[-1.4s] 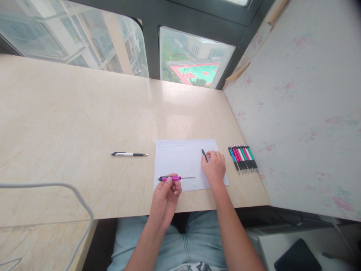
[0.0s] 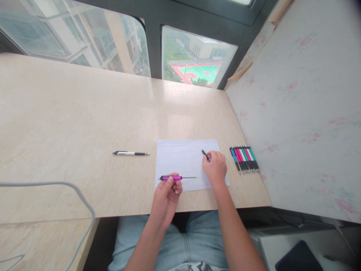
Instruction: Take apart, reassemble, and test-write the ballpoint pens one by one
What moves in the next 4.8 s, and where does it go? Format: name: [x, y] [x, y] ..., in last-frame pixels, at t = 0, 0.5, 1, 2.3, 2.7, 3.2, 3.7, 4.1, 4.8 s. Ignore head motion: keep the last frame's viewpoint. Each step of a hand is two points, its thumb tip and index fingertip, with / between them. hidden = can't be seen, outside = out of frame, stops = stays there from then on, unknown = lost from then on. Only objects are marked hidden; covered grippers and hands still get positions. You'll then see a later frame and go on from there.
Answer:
purple pen barrel with black clip: [171, 178] [171, 178] [172, 178] [170, 177] [171, 177] [166, 178] stops
left hand: [172, 178]/[176, 176] [172, 178]/[176, 176] [175, 178]/[177, 176] [176, 177]/[174, 175] [178, 177]/[176, 176] [172, 178]/[171, 175] stops
right hand: [207, 156]/[207, 156] [207, 157]/[208, 155] [198, 180]/[196, 178] [197, 181]/[195, 182] [199, 184]/[192, 178] [207, 162]/[201, 158] [203, 157]/[196, 156] [202, 158]/[197, 158] [200, 157]/[196, 156]

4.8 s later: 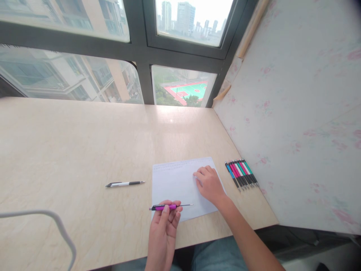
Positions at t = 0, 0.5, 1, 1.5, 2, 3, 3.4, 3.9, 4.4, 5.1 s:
purple pen barrel with black clip: [164, 207] [164, 208] [173, 205] [165, 205] [169, 205] [170, 203] [173, 204] [172, 204] [172, 204] [181, 206]
thin ink refill: [183, 205] [182, 206] [192, 208] [203, 201] [195, 177] stops
left hand: [171, 207]/[169, 204] [170, 206]/[168, 203] [179, 206]/[178, 203] [169, 205]/[169, 201] [173, 205]/[174, 203] [177, 203]/[177, 201] [178, 203]/[179, 203] [178, 203]/[179, 203] [177, 203]/[179, 203] [185, 209]/[184, 197]
right hand: [198, 179]/[194, 178] [199, 180]/[195, 179] [197, 210]/[192, 212] [214, 208]/[210, 210] [201, 186]/[199, 182] [189, 205]/[187, 200] [196, 199]/[191, 203] [199, 190]/[196, 189] [193, 180]/[190, 180] [191, 206]/[185, 200]

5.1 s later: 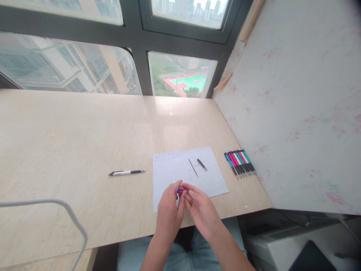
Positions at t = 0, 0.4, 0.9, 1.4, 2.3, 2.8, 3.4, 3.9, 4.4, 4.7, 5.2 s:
purple pen barrel with black clip: [179, 191] [178, 188] [181, 187] [185, 173] [183, 170] [184, 170] [184, 170] [184, 170] [184, 170] [183, 171] [181, 180]
left hand: [183, 194]/[183, 183] [181, 191]/[171, 181] [183, 190]/[175, 179] [179, 192]/[180, 186] [179, 192]/[180, 187] [181, 196]/[183, 192] [194, 207]/[192, 218] [194, 208]/[192, 218] [190, 205]/[190, 216] [180, 203]/[185, 209] [177, 194]/[181, 191]
right hand: [189, 191]/[184, 186] [185, 197]/[181, 192] [188, 199]/[186, 200] [189, 181]/[190, 183] [185, 179]/[186, 181] [207, 189]/[204, 197] [204, 192]/[205, 203] [204, 192]/[204, 202] [198, 186]/[197, 188] [183, 177]/[187, 174] [189, 188]/[188, 187]

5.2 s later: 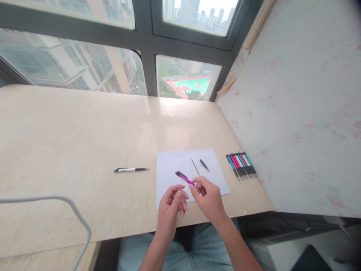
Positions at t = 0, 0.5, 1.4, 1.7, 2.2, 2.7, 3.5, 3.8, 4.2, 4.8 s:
purple pen barrel with black clip: [185, 178] [182, 177] [173, 181] [180, 182] [180, 182] [181, 183] [173, 181] stops
thin ink refill: [196, 167] [196, 167] [196, 167] [196, 167] [196, 167] [196, 167] [196, 167] [195, 167] [193, 172] [197, 186]
left hand: [181, 192]/[184, 189] [186, 175]/[187, 176] [178, 180]/[177, 177] [185, 182]/[184, 180] [185, 183]/[185, 182] [184, 184]/[184, 181] [175, 181]/[176, 179] stops
right hand: [193, 186]/[192, 186] [200, 180]/[197, 178] [194, 176]/[191, 178] [194, 182]/[191, 181] [191, 184]/[189, 186] [187, 186]/[189, 186] [202, 177]/[200, 171] [200, 176]/[197, 171] [202, 181]/[199, 181] [207, 192]/[206, 195]

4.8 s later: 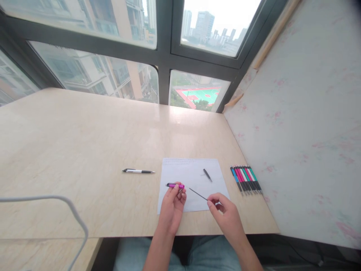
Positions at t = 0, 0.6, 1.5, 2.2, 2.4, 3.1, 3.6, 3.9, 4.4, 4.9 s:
purple pen barrel with black clip: [175, 186] [187, 188] [176, 186] [176, 187] [176, 187] [176, 187] [176, 188] [178, 187] [181, 188] [184, 189]
thin ink refill: [199, 194] [204, 193] [190, 186] [189, 188] [189, 188] [189, 187] [189, 188] [193, 189] [196, 190] [198, 191]
small metal spring: [202, 175] [202, 175] hidden hidden hidden hidden [200, 189] [204, 193] [203, 192] hidden
left hand: [179, 186]/[179, 184] [193, 191]/[191, 188] [179, 187]/[180, 185] [179, 188]/[180, 185] [179, 187]/[180, 185] [179, 187]/[179, 185] [180, 188]/[180, 186] [182, 188]/[182, 186] [185, 190]/[184, 187] [187, 190]/[187, 188]
right hand: [209, 201]/[207, 204] [212, 194]/[211, 200] [209, 178]/[201, 176] [206, 175]/[203, 176] [205, 174]/[204, 177] [203, 173]/[202, 177] [202, 187]/[204, 189] [209, 189]/[210, 190] [208, 192]/[208, 193] [202, 193]/[203, 193]

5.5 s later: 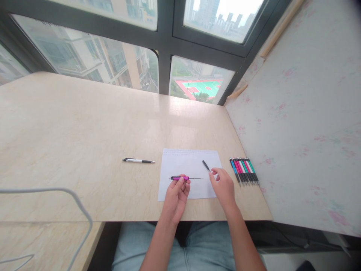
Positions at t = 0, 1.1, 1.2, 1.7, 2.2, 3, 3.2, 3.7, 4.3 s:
purple pen barrel with black clip: [180, 178] [178, 177] [178, 178] [179, 179] [184, 180] stops
black pen grip section: [206, 166] [210, 182] [211, 181] [211, 181] [204, 183] stops
left hand: [183, 179]/[183, 177] [181, 178]/[181, 177] [181, 179]/[182, 177] [183, 179]/[183, 177] [189, 181]/[189, 179] stops
right hand: [211, 174]/[211, 172] [215, 185]/[214, 182] [217, 185]/[216, 182] [218, 185]/[216, 182] [211, 186]/[209, 183] [209, 187]/[206, 186] [210, 185]/[209, 194] [208, 187]/[206, 184] [210, 186]/[208, 185]

